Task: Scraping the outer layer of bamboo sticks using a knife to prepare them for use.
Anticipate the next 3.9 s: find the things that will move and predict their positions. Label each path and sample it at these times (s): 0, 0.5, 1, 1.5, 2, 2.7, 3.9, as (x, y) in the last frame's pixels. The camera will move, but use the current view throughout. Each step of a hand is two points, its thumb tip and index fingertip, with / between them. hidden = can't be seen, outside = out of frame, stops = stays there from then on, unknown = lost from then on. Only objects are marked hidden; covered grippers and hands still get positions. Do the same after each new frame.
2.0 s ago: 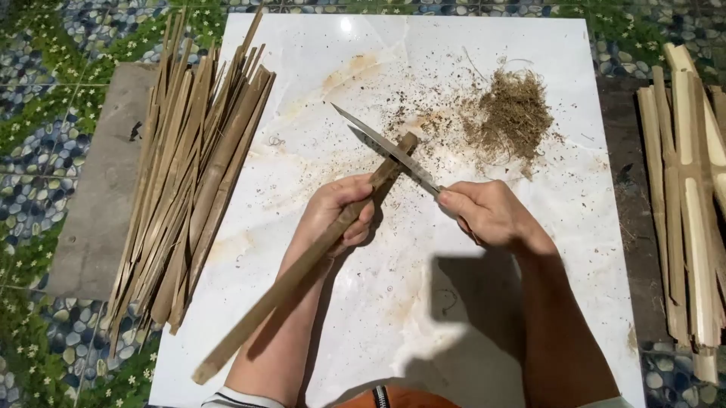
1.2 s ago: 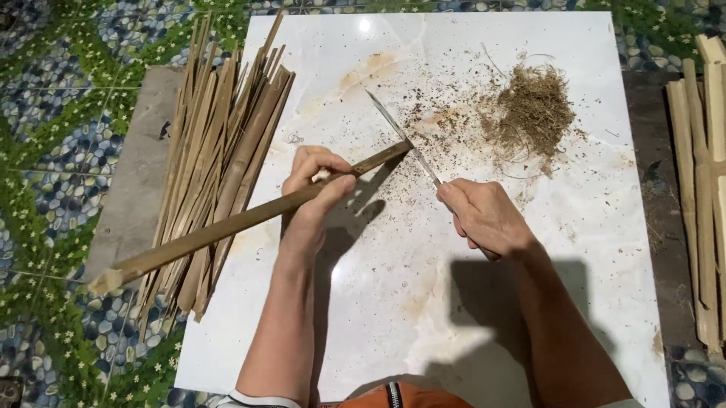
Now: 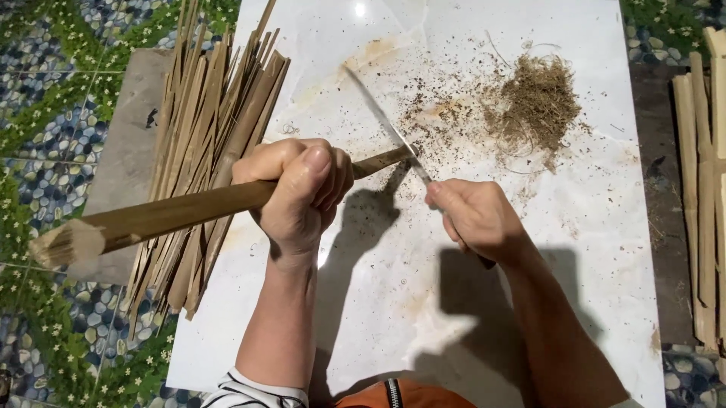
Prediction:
brown bamboo stick: (247, 196) (246, 200) (250, 199) (249, 201) (257, 207) (263, 213) (263, 212)
long steel knife: (416, 167) (418, 166) (413, 167) (412, 170) (417, 169) (426, 170) (392, 180)
left hand: (325, 153)/(295, 206) (325, 150)/(299, 205) (323, 145)/(301, 202) (317, 150)/(300, 205) (336, 171)/(301, 216) (341, 184)/(315, 224) (343, 191)/(307, 223)
right hand: (437, 184)/(435, 219) (440, 181)/(429, 217) (434, 188)/(435, 227) (432, 188)/(432, 234) (436, 187)/(440, 226) (440, 185)/(444, 222) (412, 210)/(406, 236)

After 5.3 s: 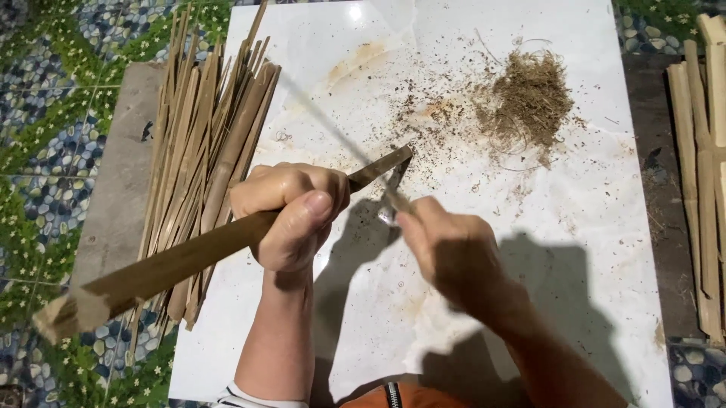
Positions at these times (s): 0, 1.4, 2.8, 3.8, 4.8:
brown bamboo stick: (245, 231) (250, 230) (262, 228) (246, 222) (240, 220)
long steel knife: (380, 181) (396, 174) (419, 166) (410, 168) (401, 174)
left hand: (327, 202)/(298, 237) (328, 205)/(292, 236) (328, 208)/(294, 233) (305, 179)/(286, 222) (290, 169)/(281, 216)
right hand: (405, 216)/(412, 223) (413, 199)/(424, 214) (437, 193)/(441, 210) (424, 198)/(436, 221) (414, 206)/(427, 221)

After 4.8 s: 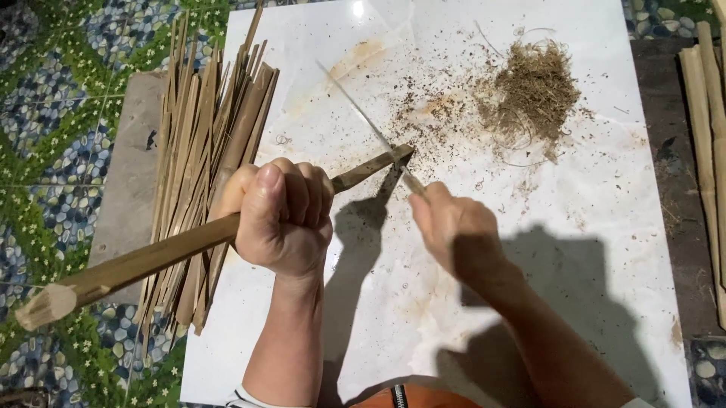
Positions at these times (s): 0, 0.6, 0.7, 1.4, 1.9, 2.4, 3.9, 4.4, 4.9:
brown bamboo stick: (227, 228) (233, 233) (234, 233) (227, 228) (230, 227) (228, 226) (248, 240) (265, 246) (268, 252)
long steel knife: (402, 168) (382, 180) (407, 163) (409, 164) (427, 161) (408, 164) (394, 167) (374, 181) (420, 164)
left hand: (274, 173)/(269, 221) (284, 179)/(275, 226) (283, 177)/(274, 225) (269, 176)/(265, 223) (271, 176)/(265, 220) (267, 174)/(265, 219) (324, 210)/(290, 240) (348, 216)/(307, 247) (351, 225)/(313, 252)
right hand: (416, 200)/(431, 215) (404, 208)/(410, 218) (420, 197)/(437, 209) (420, 189)/(433, 210) (435, 186)/(448, 209) (418, 197)/(434, 219) (419, 203)/(427, 216) (403, 221)/(419, 229) (434, 184)/(442, 203)

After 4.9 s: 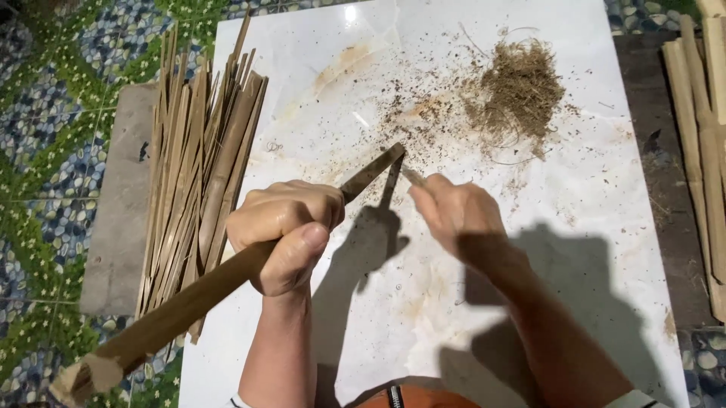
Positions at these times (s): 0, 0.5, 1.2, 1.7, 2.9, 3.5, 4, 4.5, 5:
brown bamboo stick: (247, 263) (246, 261) (217, 258) (219, 258) (217, 251) (208, 246) (210, 247) (217, 246) (210, 239)
long steel knife: (404, 168) (407, 162) (401, 167) (391, 169) (395, 168) (400, 164) (358, 193) (383, 175) (357, 186)
left hand: (329, 232)/(294, 261) (332, 236)/(312, 259) (247, 212)/(273, 236) (252, 208)/(275, 235) (200, 196)/(261, 223) (189, 197)/(249, 223) (191, 195)/(254, 222) (198, 194)/(259, 223) (190, 188)/(250, 219)
right hand: (419, 187)/(428, 206) (417, 187)/(438, 205) (415, 189)/(423, 204) (405, 192)/(410, 202) (409, 190)/(423, 211) (414, 189)/(427, 212) (383, 223)/(392, 233) (397, 209)/(411, 220) (379, 221)/(398, 234)

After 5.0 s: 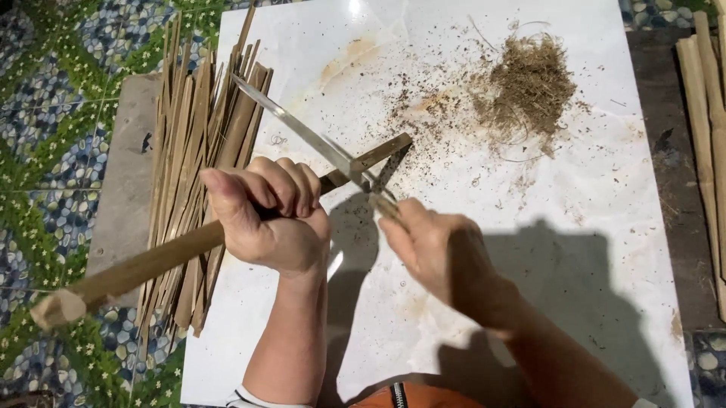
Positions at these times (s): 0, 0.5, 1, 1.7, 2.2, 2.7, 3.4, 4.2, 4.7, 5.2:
brown bamboo stick: (220, 232) (215, 204) (205, 215) (197, 207) (208, 189) (208, 193) (191, 200) (190, 204) stops
long steel knife: (363, 184) (403, 165) (356, 174) (361, 164) (356, 162) (356, 162) (366, 162) (372, 160) (358, 173) (374, 163)
left hand: (202, 180)/(260, 213) (209, 154)/(264, 193) (194, 161)/(256, 197) (178, 158)/(239, 188) (188, 147)/(244, 180) (188, 148)/(243, 182) (165, 160)/(221, 187) (161, 167)/(220, 190) stops
right hand: (384, 220)/(403, 233) (412, 201)/(424, 216) (374, 210)/(382, 222) (381, 206)/(386, 222) (368, 193)/(383, 214) (375, 199)/(380, 218) (384, 198)/(390, 217) (389, 198)/(399, 218) (378, 206)/(386, 226) (386, 196)/(396, 217)

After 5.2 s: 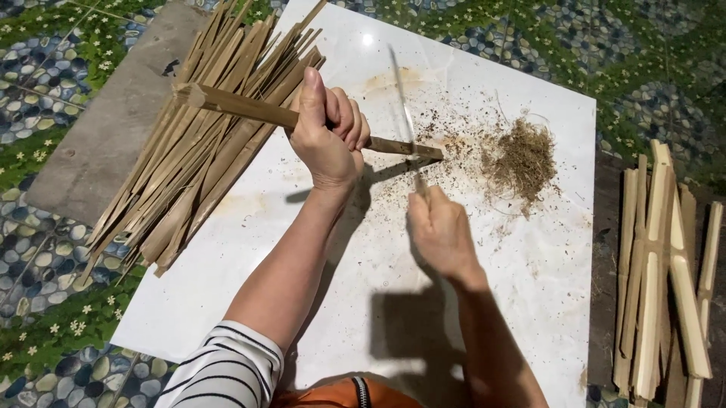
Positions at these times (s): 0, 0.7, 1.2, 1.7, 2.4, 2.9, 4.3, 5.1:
brown bamboo stick: (295, 120) (298, 121) (296, 121) (313, 121) (350, 140) (353, 142) (349, 136) (346, 136)
long steel knife: (416, 168) (412, 167) (408, 167) (429, 167) (395, 174) (415, 169) (441, 168) (406, 175)
left hand: (304, 75)/(326, 121) (308, 77)/(328, 122) (309, 77)/(327, 122) (324, 78)/(324, 77) (286, 75)/(310, 124) (297, 81)/(316, 127) (276, 71)/(299, 121) (264, 67)/(290, 118)
right hand: (414, 198)/(414, 218) (412, 202)/(412, 221) (412, 198)/(408, 217) (428, 198)/(431, 219) (402, 209)/(397, 227) (411, 201)/(410, 217) (432, 195)/(426, 209) (414, 202)/(408, 217)

